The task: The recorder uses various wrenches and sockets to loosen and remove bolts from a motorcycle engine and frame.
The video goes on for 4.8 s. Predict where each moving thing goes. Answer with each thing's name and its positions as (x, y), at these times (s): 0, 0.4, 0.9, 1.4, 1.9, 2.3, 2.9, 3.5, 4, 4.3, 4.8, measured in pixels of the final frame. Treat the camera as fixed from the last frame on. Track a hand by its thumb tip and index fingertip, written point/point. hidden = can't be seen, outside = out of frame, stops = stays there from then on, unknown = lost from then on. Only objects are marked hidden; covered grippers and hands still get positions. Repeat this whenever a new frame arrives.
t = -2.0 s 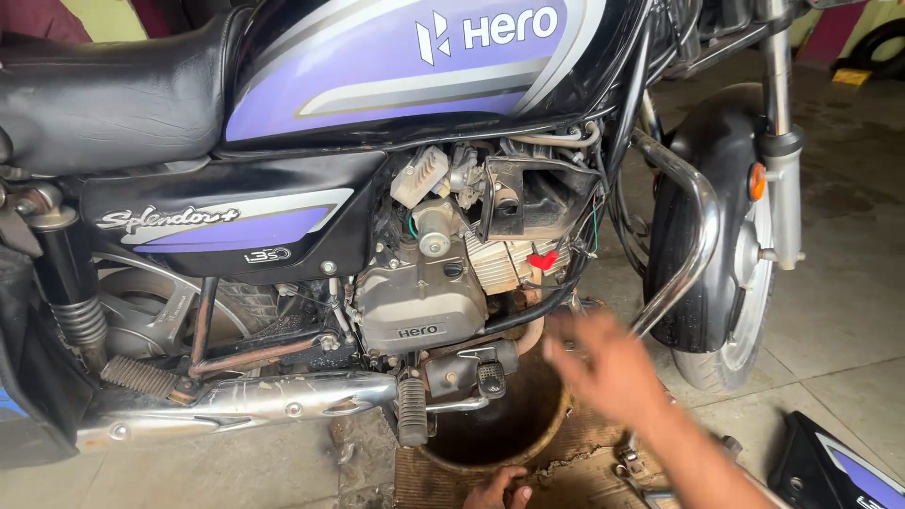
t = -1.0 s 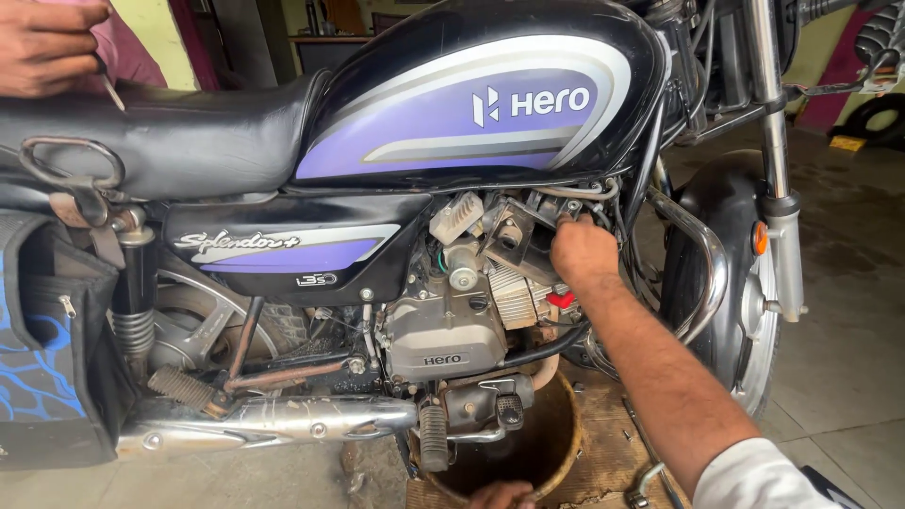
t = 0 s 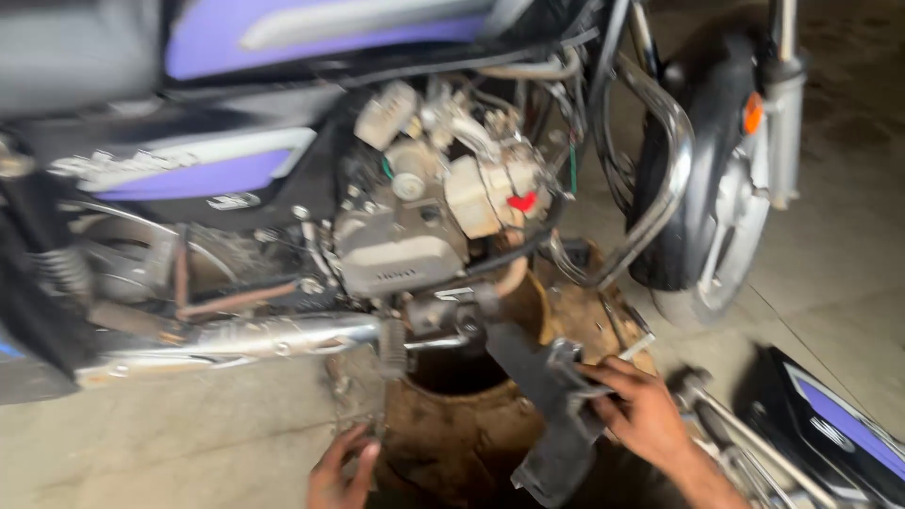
black plastic engine shroud: (554, 407) (603, 352) (583, 311) hidden hidden hidden hidden hidden hidden (576, 250) (576, 250)
left hand: (374, 447)/(362, 431) (395, 504)/(378, 485) (403, 494)/(387, 479) (393, 474)/(378, 465) (377, 365)/(379, 363) (380, 353)/(386, 344) (403, 356)/(396, 330) (381, 350)/(386, 343) (344, 362)/(352, 358) (386, 377)/(384, 376) (417, 373)/(403, 378)
right hand: (606, 403)/(593, 364) (630, 336)/(617, 325) (596, 296)/(600, 289) (585, 361)/(580, 350) (571, 410)/(571, 400) (567, 409)/(571, 397) (570, 415)/(573, 404) (584, 408)/(587, 400) (645, 366)/(651, 362) (673, 372)/(672, 375) (642, 393)/(650, 396)

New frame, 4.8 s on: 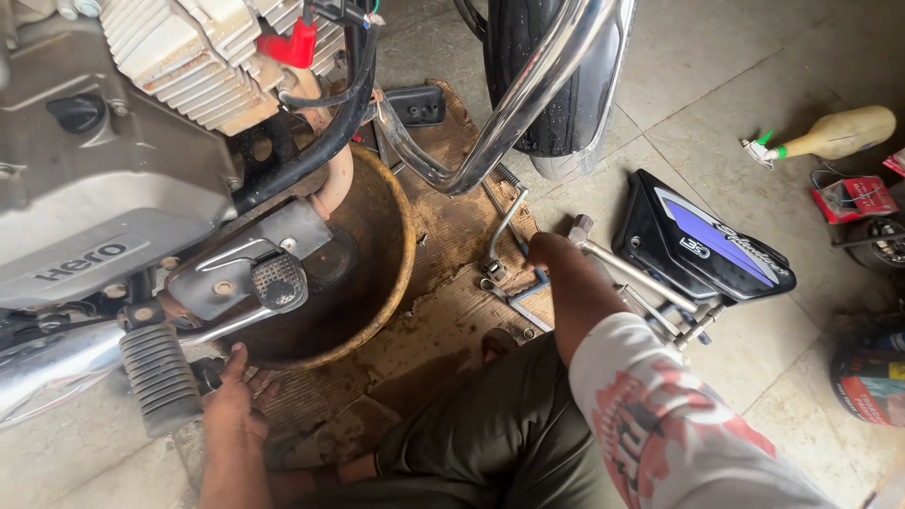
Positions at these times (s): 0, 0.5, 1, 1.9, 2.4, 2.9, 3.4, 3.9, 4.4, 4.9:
blue T-handle socket wrench: (518, 240) (563, 256) (408, 279) (385, 256) (376, 241) (377, 242) (379, 239) (380, 247) (373, 248) (373, 237)
round yellow-rimmed basin: (301, 254) (301, 254) (302, 278) (279, 238) stops
left hand: (244, 347)/(232, 351) (287, 347)/(281, 350) (320, 340)/(268, 363) (297, 309)/(294, 315) (406, 329)/(396, 325) (386, 317)/(384, 321) (421, 286)/(437, 288) (411, 284)/(429, 299) (407, 292)/(403, 319) (405, 294)/(443, 306)
right hand: (522, 260)/(529, 259) (580, 266)/(590, 280) (435, 288)/(436, 290) (407, 284)/(407, 280) (393, 278)/(380, 271) (406, 316)/(427, 288) (430, 322)/(432, 294) (419, 305)/(438, 257) (407, 322)/(408, 295) (424, 313)/(436, 307)

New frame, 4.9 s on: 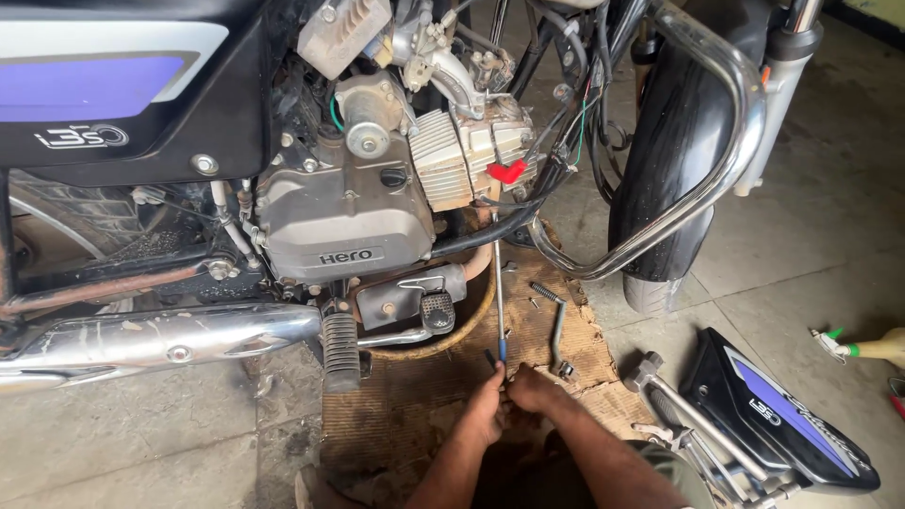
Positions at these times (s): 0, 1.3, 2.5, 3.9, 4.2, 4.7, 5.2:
left hand: (497, 361)/(522, 384) (470, 377)/(474, 382) (509, 365)/(507, 379) (498, 364)/(483, 367) (486, 364)/(494, 377) (492, 381)/(484, 358) (500, 355)/(487, 334)
right hand: (510, 381)/(517, 382) (492, 363)/(502, 357) (495, 369)/(495, 358) (503, 365)/(507, 359) (496, 361)/(513, 356) (495, 358)/(494, 352) (498, 359)/(507, 350)

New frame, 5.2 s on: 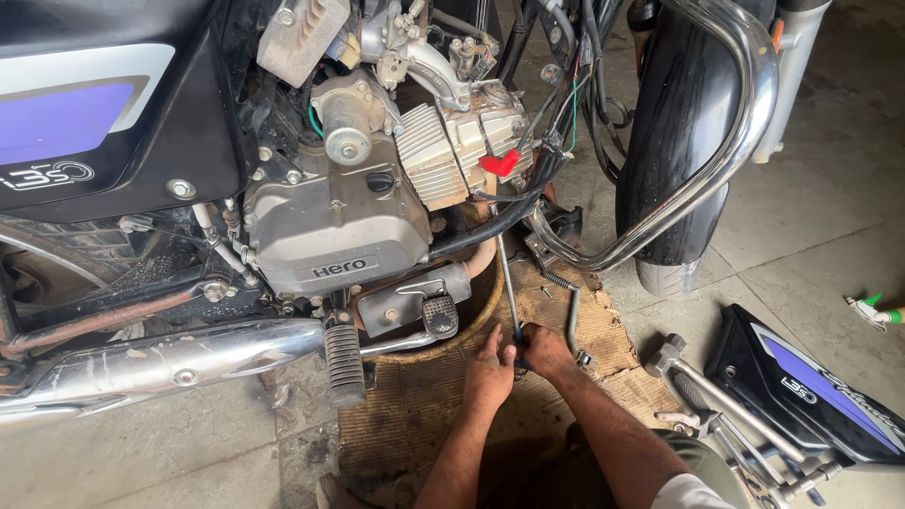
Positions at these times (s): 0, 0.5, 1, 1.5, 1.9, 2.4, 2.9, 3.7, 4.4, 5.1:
blue T-handle socket wrench: (511, 297) (508, 298) (513, 299) (511, 304) (514, 301) (507, 306) (492, 357) (466, 385) (502, 343) (506, 306)
left hand: (513, 348)/(500, 327) (520, 388)/(514, 372) (503, 375)/(474, 347) (482, 400)/(456, 375) (469, 398)/(448, 380) (460, 390)/(443, 375) (474, 405)/(451, 373) (448, 408)/(440, 394) (503, 371)/(503, 365) (532, 356)/(517, 330)
right hand: (513, 351)/(521, 341) (507, 356)/(528, 345) (513, 355)/(533, 348) (510, 362)/(532, 349) (508, 349)/(511, 344) (498, 362)/(509, 344) (473, 367)/(476, 364) (560, 320)/(554, 325) (510, 310)/(502, 296) (492, 279)/(485, 272)

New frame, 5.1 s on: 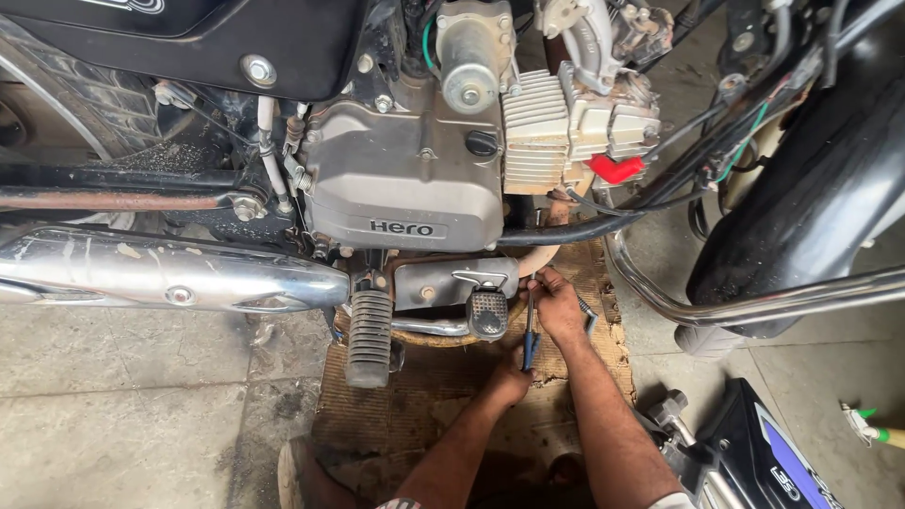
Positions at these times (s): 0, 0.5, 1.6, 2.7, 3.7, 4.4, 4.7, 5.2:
left hand: (537, 371)/(528, 339) (530, 367)/(523, 337) (491, 366)/(500, 353) (511, 345)/(513, 351) (524, 347)/(514, 362) (480, 355)/(488, 357) (501, 353)/(505, 353) (498, 347)/(508, 359)
right hand: (530, 283)/(524, 273) (535, 277)/(529, 268) (502, 357)/(508, 345) (513, 363)/(521, 369) (507, 373)/(509, 353) (507, 351)/(537, 356) (513, 372)/(515, 382) (512, 373)/(508, 387)

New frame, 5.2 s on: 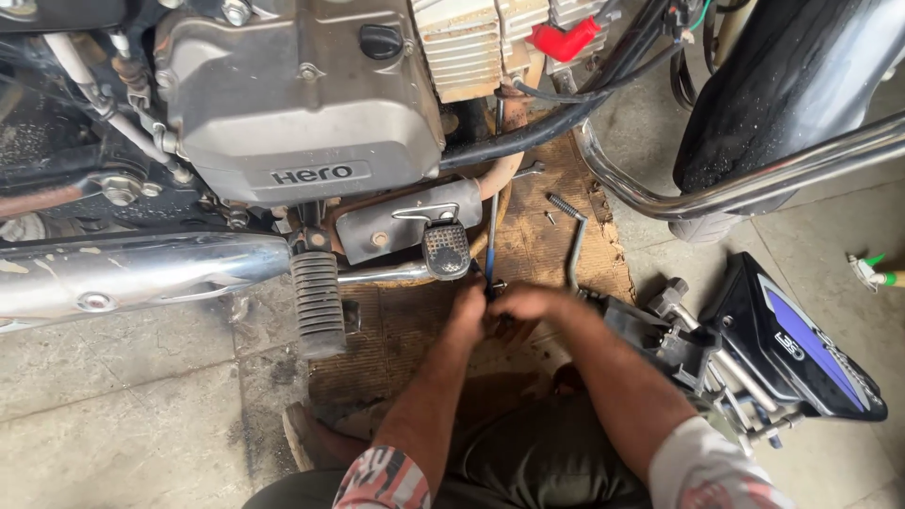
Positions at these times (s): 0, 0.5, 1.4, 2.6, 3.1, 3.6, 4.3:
left hand: (480, 273)/(493, 282) (482, 276)/(497, 285) (493, 307)/(483, 300) (493, 277)/(465, 274) (483, 267)/(502, 285) (486, 272)/(462, 277) (473, 284)/(454, 277)
right hand: (494, 299)/(493, 312) (489, 265)/(493, 260) (489, 303)/(484, 273) (489, 288)/(494, 273) (490, 272)/(505, 267) (490, 279)/(503, 266) (479, 286)/(500, 275)

